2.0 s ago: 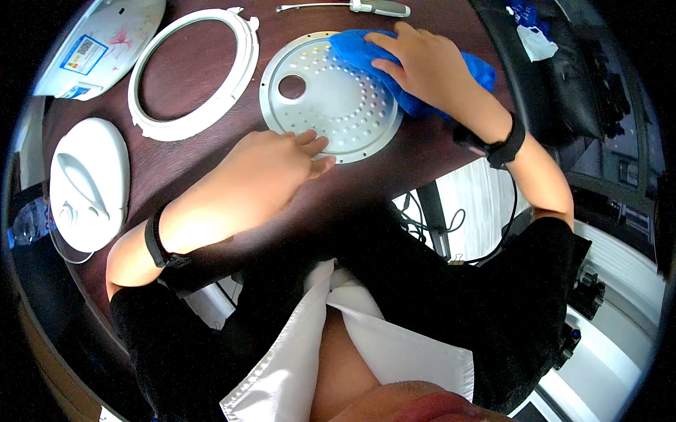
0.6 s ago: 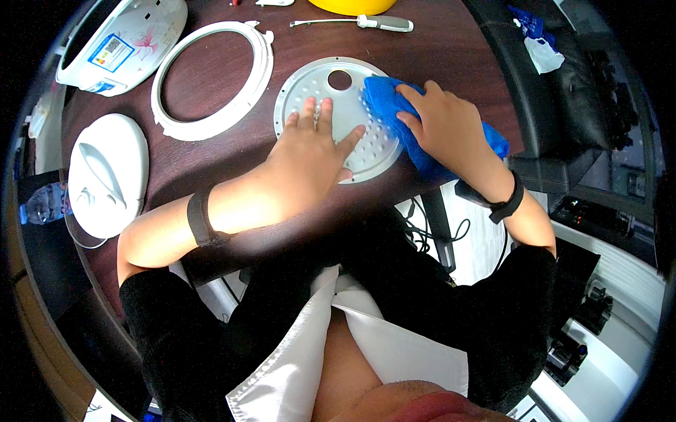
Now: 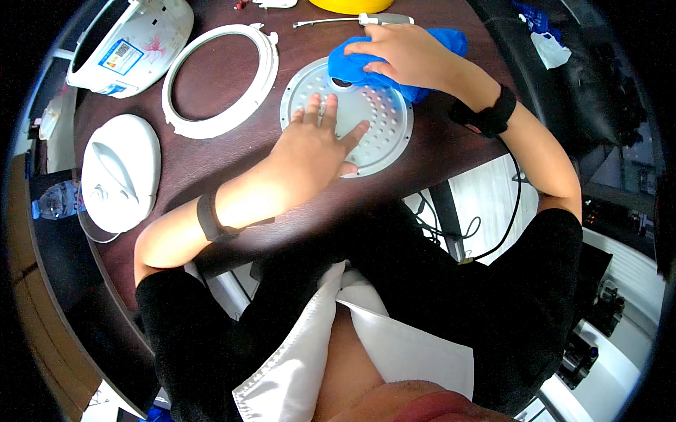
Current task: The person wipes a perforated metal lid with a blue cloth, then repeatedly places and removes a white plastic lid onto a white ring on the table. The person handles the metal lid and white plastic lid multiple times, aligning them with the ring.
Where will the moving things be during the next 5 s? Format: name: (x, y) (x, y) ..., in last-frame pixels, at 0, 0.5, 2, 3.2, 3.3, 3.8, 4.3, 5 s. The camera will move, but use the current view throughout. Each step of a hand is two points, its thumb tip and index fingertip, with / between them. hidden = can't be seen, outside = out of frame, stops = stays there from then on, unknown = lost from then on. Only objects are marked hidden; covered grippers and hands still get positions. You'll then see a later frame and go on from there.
blue cloth: (396, 63) (404, 75) (371, 49) (367, 65) (406, 66) (395, 75) (352, 70) (429, 120)
perforated metal lid: (346, 116) (345, 118) (328, 106) (343, 125) stops
left hand: (351, 164)/(367, 121) (344, 172)/(363, 127) (341, 164)/(353, 114) (330, 172)/(356, 132) (331, 173)/(358, 133) (325, 171)/(359, 135) stops
right hand: (366, 67)/(348, 49) (373, 60)/(365, 41) (335, 48)/(326, 29) (342, 57)/(330, 34) (378, 54)/(369, 29) (361, 67)/(352, 48) (321, 71)/(307, 53) (407, 107)/(402, 83)

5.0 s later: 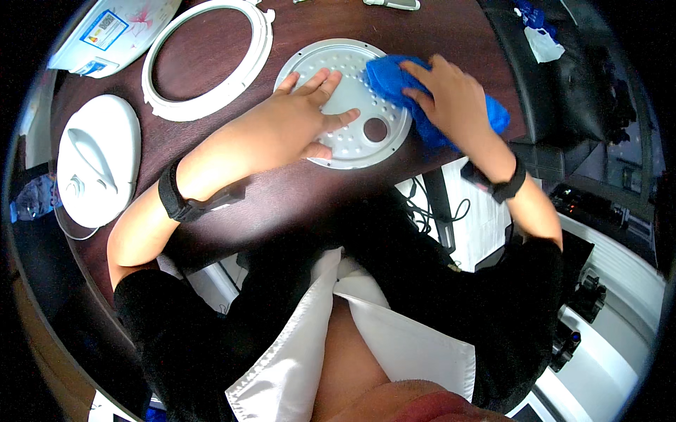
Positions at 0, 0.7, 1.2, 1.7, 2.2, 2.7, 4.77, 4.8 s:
blue cloth: (431, 102) (431, 98) (349, 43) (481, 42) (509, 68) (488, 71) stops
perforated metal lid: (343, 103) (345, 108) (346, 113) (346, 108) (331, 110) (328, 109) (223, 51) (220, 52)
left hand: (322, 149)/(357, 112) (337, 154)/(347, 96) (343, 168)/(356, 111) (327, 166)/(352, 110) (297, 156)/(319, 99) (275, 130)/(270, 82) (173, 88)/(161, 67) (173, 89)/(162, 68)
right hand: (408, 88)/(404, 64) (407, 81)/(411, 59) (314, 54)/(297, 37) (502, 17)/outside (513, 55)/(516, 35) (378, 91)/(409, 106) (285, 19)/(319, 39) (287, 19)/(322, 39)

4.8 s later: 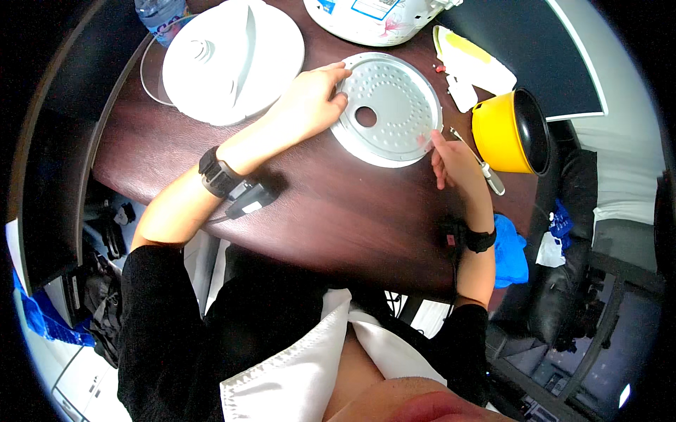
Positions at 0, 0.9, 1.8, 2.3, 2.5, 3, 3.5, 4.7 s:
perforated metal lid: (387, 109) (387, 115) (378, 112) (362, 132) (361, 134) (370, 130) (381, 125) (556, 139)
white plastic lid with handle: (233, 62) (235, 61) (431, 100) (400, 108) (400, 110) (393, 115) (451, 104) (538, 133)
left hand: (340, 93)/(348, 68) (368, 116)/(365, 80) (335, 118)/(347, 102) (321, 106)/(338, 97) (317, 93)/(329, 90) (327, 80)/(335, 88) (334, 119)/(334, 102) (489, 172)/(503, 156)
right hand: (435, 133)/(438, 165) (231, 49)/(271, 55) (454, 56)/(443, 78) (410, 59)/(415, 86) (409, 69)/(418, 93) (391, 106)/(405, 97) (463, 77)/(458, 96) (529, 138)/(484, 102)

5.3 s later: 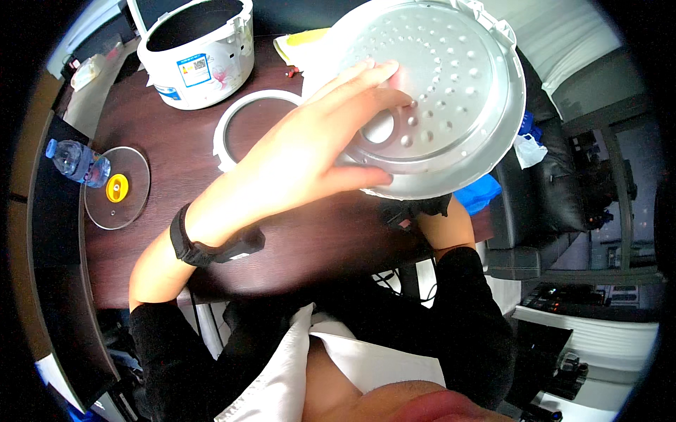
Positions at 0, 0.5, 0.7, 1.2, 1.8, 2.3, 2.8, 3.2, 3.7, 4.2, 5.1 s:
perforated metal lid: (423, 95) (315, 33) (370, 83) (413, 73) (427, 42) (408, 76) (408, 86) (408, 93) (411, 101) (413, 109) (371, 107)
white plastic lid with handle: (420, 97) (408, 89) (399, 98) (374, 123) (381, 90) (397, 78) (398, 83) (401, 90) (387, 75) (415, 108) (393, 102)
left hand: (379, 159)/(403, 105) outside (277, 15)/(289, 29) (347, 72)/(351, 43) (337, 68)/(341, 50) (409, 114)/(408, 81) (433, 174)/(450, 112) (411, 184)/(455, 124) (374, 144)/(399, 61) (386, 189)/(436, 129) (366, 189)/(394, 123)
right hand: (424, 82)/(373, 67) (422, 81)/(375, 61) (412, 76)/(364, 57) (402, 69)/(356, 49) (399, 61)/(353, 38) (379, 78)/(360, 64) (379, 92)/(353, 84) (396, 84)/(362, 78) (432, 50)/(383, 47) (443, 75)/(394, 89) (409, 70)/(369, 101)

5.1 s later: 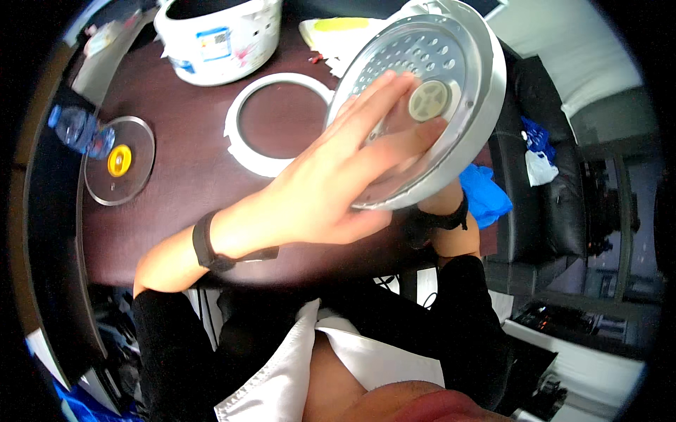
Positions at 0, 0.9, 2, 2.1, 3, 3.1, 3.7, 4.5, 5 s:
white plastic lid with handle: (420, 105) (270, 115) (272, 132) (274, 132) (286, 119) (287, 117) (281, 114) (288, 118) (282, 123)
left hand: (382, 194)/(424, 131) (250, 141)/(267, 113) (254, 171)/(265, 169) (261, 175)/(274, 175) (270, 202)/(268, 198) (268, 199)/(267, 196) (258, 119)/(245, 82) (277, 101)/(265, 86) (270, 73)/(246, 71)
right hand: (442, 75)/(396, 101) (277, 72)/(307, 99) (269, 113)/(301, 119) (272, 117)/(300, 122) (283, 121)/(296, 111) (290, 114)/(295, 101) (363, 85)/(364, 81) (324, 112)/(329, 117) (326, 119)/(329, 127)

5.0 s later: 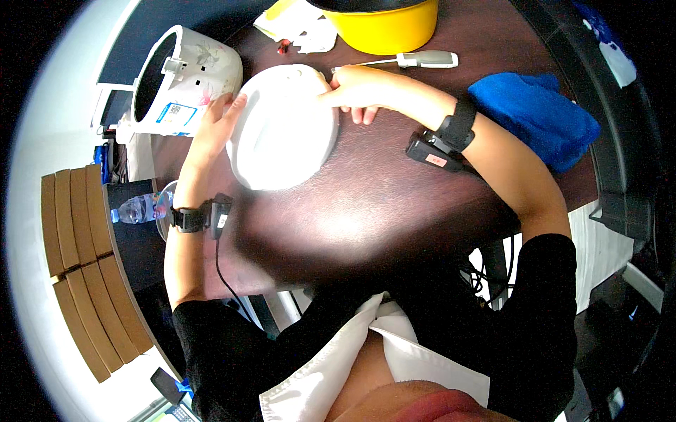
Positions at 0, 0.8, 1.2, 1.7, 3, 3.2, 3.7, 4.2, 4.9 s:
white plastic lid with handle: (282, 127) (292, 171) (285, 177) (292, 168) (283, 174) (275, 182) (277, 186) stops
left hand: (241, 95)/(233, 99) (260, 156)/(239, 135) (253, 156)/(239, 142) (277, 174)/(257, 150) (263, 228)/(233, 170) (264, 230)/(231, 182) (274, 222)/(273, 203) (258, 224)/(253, 204) (262, 223)/(257, 207)
right hand: (311, 104)/(335, 103) (349, 182)/(368, 157) (365, 160)/(386, 165) (365, 154)/(385, 159) (352, 152)/(343, 133) (299, 171)/(277, 141) (293, 164)/(291, 143) (295, 155)/(300, 138) (299, 161)/(307, 139)

